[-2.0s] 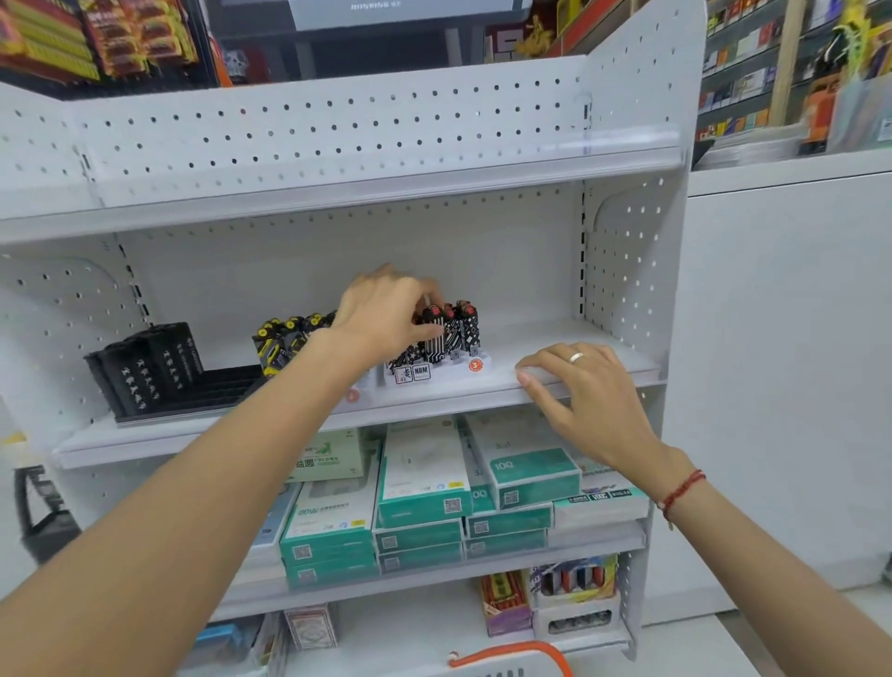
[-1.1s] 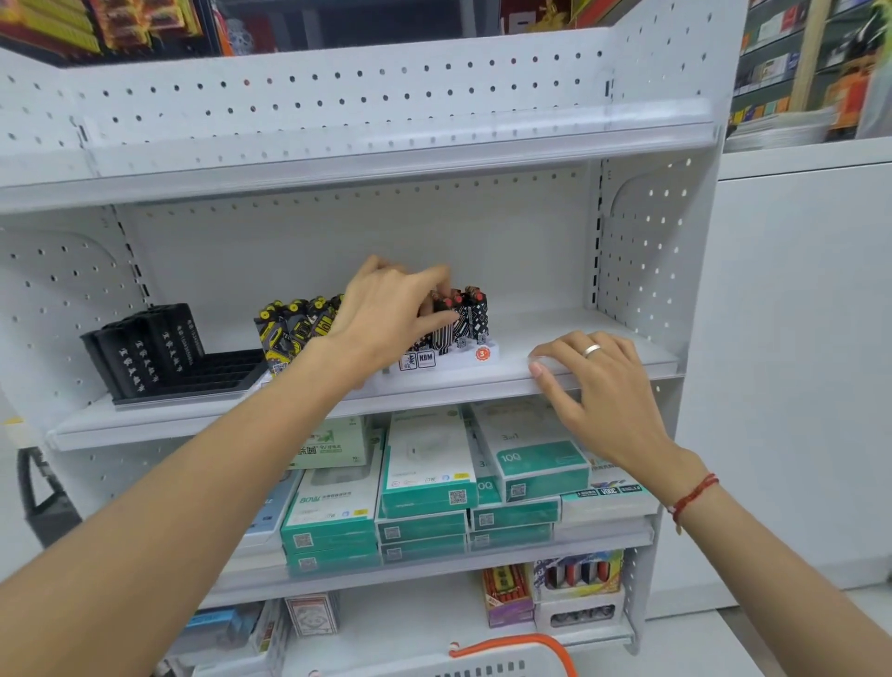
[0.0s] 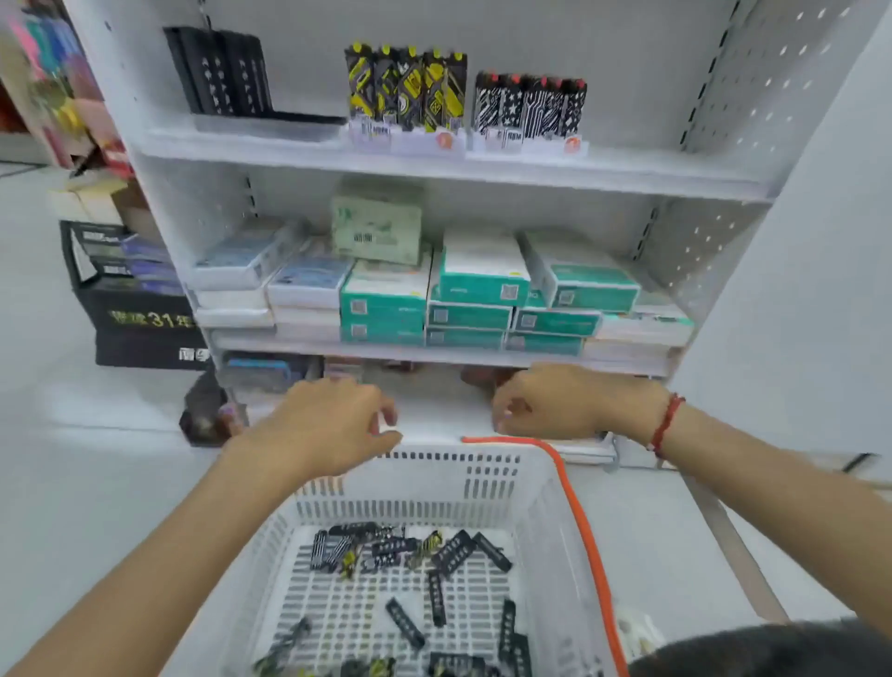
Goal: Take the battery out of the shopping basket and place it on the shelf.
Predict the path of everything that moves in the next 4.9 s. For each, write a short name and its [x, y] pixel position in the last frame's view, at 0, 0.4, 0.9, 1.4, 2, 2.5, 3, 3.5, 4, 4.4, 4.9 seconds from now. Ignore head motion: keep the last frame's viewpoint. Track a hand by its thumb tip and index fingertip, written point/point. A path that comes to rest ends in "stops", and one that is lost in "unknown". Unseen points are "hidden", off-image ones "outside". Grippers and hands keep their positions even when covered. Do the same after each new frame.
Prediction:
bunch of yellow and black lighters: hidden [358, 664] [371, 671] [371, 607] [375, 564] [404, 411] [384, 323] [398, 280] [305, 200] [295, 216] [289, 193]
yellow and black lighter: hidden hidden hidden hidden hidden hidden hidden [418, 257] [466, 36] [447, 72] [441, 83]
left hand: [406, 426]/[400, 416] [353, 563]/[362, 559] outside/[382, 642] [370, 639]/[357, 598] [393, 549]/[396, 545] [407, 386]/[434, 391] [411, 276]/[424, 310] [417, 234]/[430, 262] [332, 173]/[342, 192] [327, 188]/[336, 207] [313, 161]/[331, 185]
right hand: [498, 419]/[495, 425] [465, 585]/[471, 589] outside/[441, 632] [430, 638]/[437, 605] [435, 533]/[441, 519] [407, 432]/[394, 406] [424, 247]/[417, 261] [426, 231]/[420, 235] [474, 11]/outside [435, 49]/[442, 29] [434, 69]/[435, 41]

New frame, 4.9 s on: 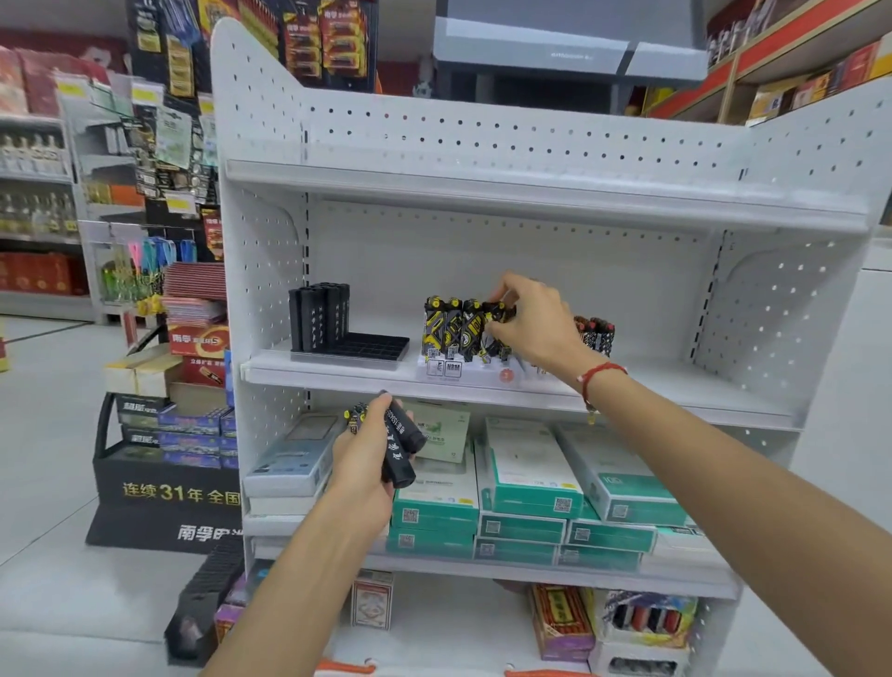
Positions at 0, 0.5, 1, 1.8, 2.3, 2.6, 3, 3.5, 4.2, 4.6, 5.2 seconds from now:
bunch of yellow and black lighters: [379, 433] [383, 415] [306, 402] [281, 426] [300, 414] [296, 414] [299, 410] [273, 411] [268, 402] [290, 393] [421, 418]
black lighter with white lettering: [404, 426] [418, 414] [364, 348] [330, 313] [327, 314] [329, 314] hidden hidden hidden hidden hidden
black lighter with white lettering: [396, 461] [411, 457] [361, 426] [296, 413] [314, 393] [310, 392] [312, 386] [333, 334] [313, 317] hidden hidden
yellow and black lighter: hidden hidden hidden hidden hidden hidden hidden hidden hidden [302, 385] [446, 409]
left hand: [393, 393]/[399, 406] [406, 383]/[416, 389] [327, 362]/[340, 376] [286, 397]/[282, 394] [300, 376]/[307, 370] [297, 376]/[303, 367] [290, 371]/[307, 366] [285, 380]/[294, 375] [268, 371]/[272, 370] [304, 356]/[311, 357] [457, 376]/[469, 385]
right hand: [493, 320]/[493, 302] [476, 313]/[476, 299] [382, 368]/[383, 356] [324, 298]/[342, 281] [318, 293]/[325, 273] [323, 301]/[331, 281] [318, 399]/[327, 380] [348, 313]/[350, 306] [307, 314]/[315, 287] [320, 322]/[311, 303] [441, 408]/[425, 367]

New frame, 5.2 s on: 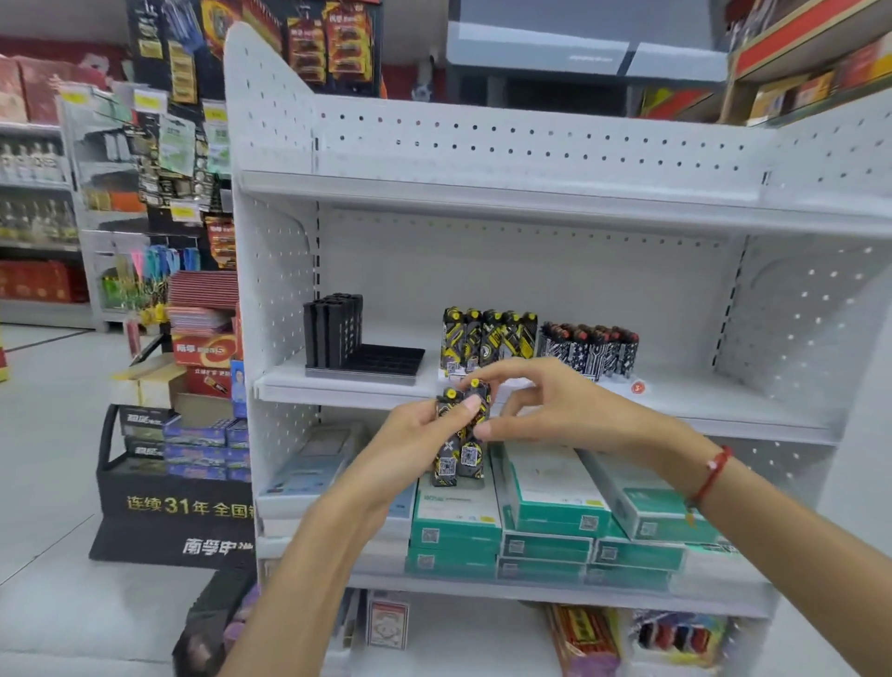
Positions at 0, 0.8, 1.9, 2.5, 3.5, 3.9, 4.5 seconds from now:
bunch of yellow and black lighters: [447, 440] [382, 391] [427, 378] [496, 340] hidden hidden hidden
yellow and black lighter: [474, 430] [477, 339] hidden hidden hidden hidden hidden
left hand: [485, 395]/[496, 403] [364, 364]/[385, 371] [411, 362]/[396, 345] [514, 327]/[504, 305] [480, 538]/[484, 521] outside outside
right hand: [469, 430]/[450, 386] [472, 318]/[465, 309] [600, 377]/[589, 350] [636, 391]/[622, 380] [581, 597]/[554, 576] outside outside

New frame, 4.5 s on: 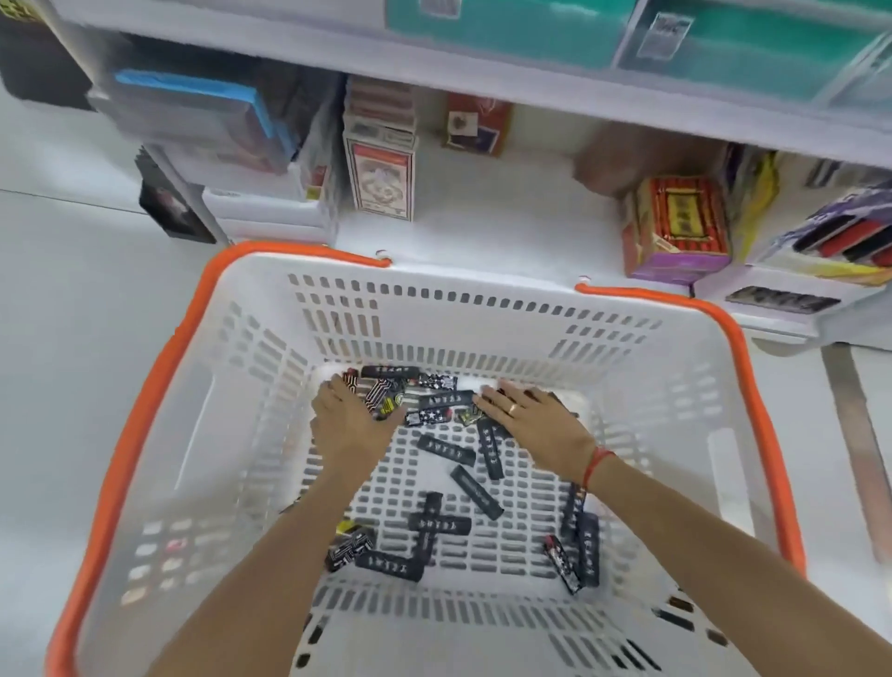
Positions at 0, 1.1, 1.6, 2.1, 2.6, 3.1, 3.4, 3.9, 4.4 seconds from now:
bunch of yellow and black patterned lighters: [374, 396] [388, 403] [416, 449] [599, 363] hidden hidden hidden hidden hidden
left hand: [404, 403]/[334, 380] [406, 409]/[392, 413] [436, 414]/[437, 424] [529, 202]/[582, 242] outside unknown
right hand: [533, 427]/[477, 388] [514, 443]/[523, 401] [501, 444]/[509, 435] [530, 286]/[538, 256] [627, 90]/[634, 57] unknown

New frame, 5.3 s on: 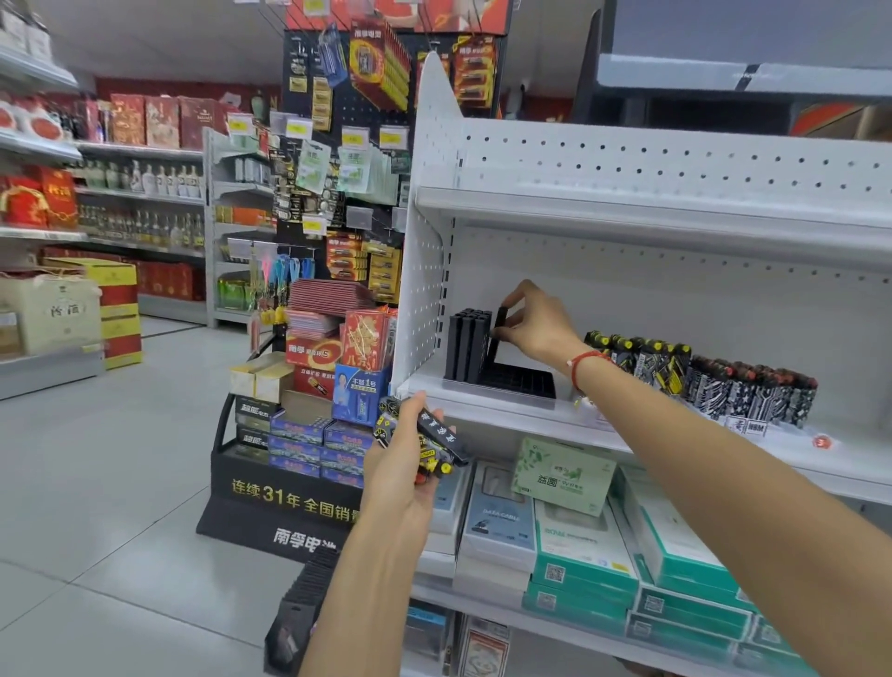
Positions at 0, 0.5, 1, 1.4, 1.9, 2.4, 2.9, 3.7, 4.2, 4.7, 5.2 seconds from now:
bunch of yellow and black patterned lighters: [421, 447] [421, 443] [430, 444] [468, 447] [429, 447] [425, 444] [437, 441] [521, 451] [556, 472] [553, 463] [559, 466]
black lighter with white lettering: [443, 436] [443, 434] [449, 435] [472, 418] [508, 336] [499, 339] [491, 343] hidden hidden hidden hidden
yellow and black lighter: hidden hidden hidden hidden hidden hidden hidden [526, 430] [726, 356] [699, 377] [687, 360]
left hand: [432, 396]/[434, 413] [431, 392]/[431, 406] [436, 391]/[429, 409] [445, 379]/[452, 421] [420, 398]/[433, 412] [417, 392]/[429, 405] [438, 391]/[447, 401] [510, 394]/[530, 406] [544, 412]/[556, 419] [543, 403]/[563, 416] [551, 407]/[570, 421]
right hand: [489, 331]/[505, 308] [492, 346]/[496, 316] [501, 339]/[518, 287] [477, 421]/[484, 416] [510, 321]/[515, 315] [494, 323]/[507, 301] [489, 328]/[495, 313] [525, 433]/[518, 439] [735, 361]/[747, 336] [686, 368]/[671, 358] [672, 354]/[689, 337]

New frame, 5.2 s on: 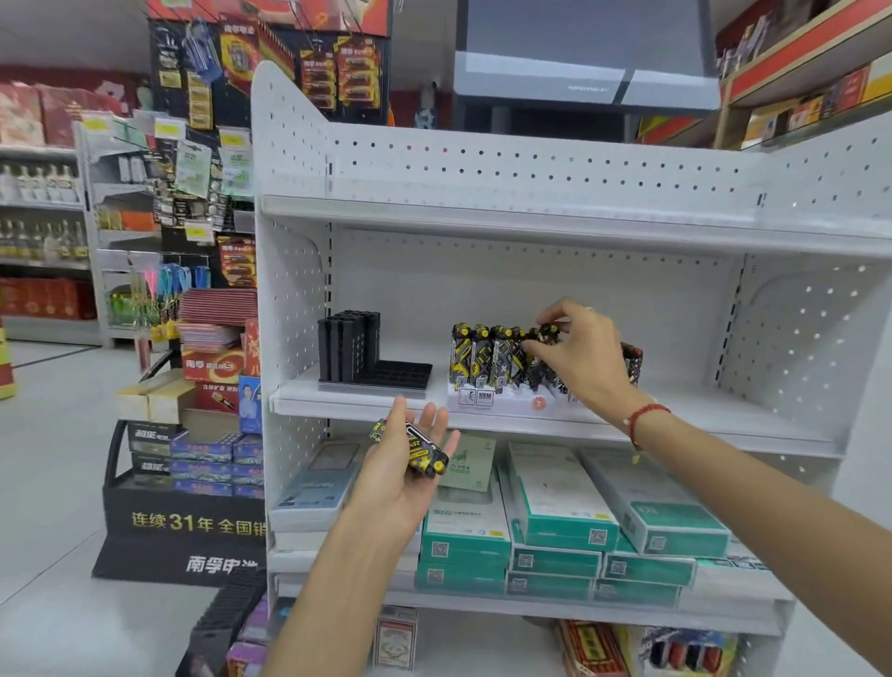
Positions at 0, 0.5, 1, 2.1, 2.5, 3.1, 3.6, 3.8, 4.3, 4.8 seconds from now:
bunch of yellow and black patterned lighters: [420, 451] [427, 453] [421, 451] [426, 448] [454, 445] [485, 472] [491, 451] [506, 450] [487, 450] [482, 445]
red-topped striped lighter: hidden hidden hidden [425, 425] [447, 403] [635, 353] [632, 351] [640, 346] [632, 359] [633, 367]
left hand: [411, 397]/[427, 408] [420, 399]/[432, 410] [412, 397]/[424, 411] [427, 393]/[434, 401] [450, 382]/[475, 374] [467, 417]/[482, 445] [484, 409]/[497, 412] [501, 403]/[511, 409] [484, 403]/[497, 407] [480, 403]/[495, 404]
right hand: [525, 338]/[538, 322] [533, 331]/[532, 324] [521, 335]/[537, 323] [527, 340]/[535, 324] [446, 421]/[432, 442] [637, 357]/[621, 362] [639, 358]/[636, 348] [648, 352]/[645, 343] [625, 358]/[632, 345] [621, 370]/[621, 346]

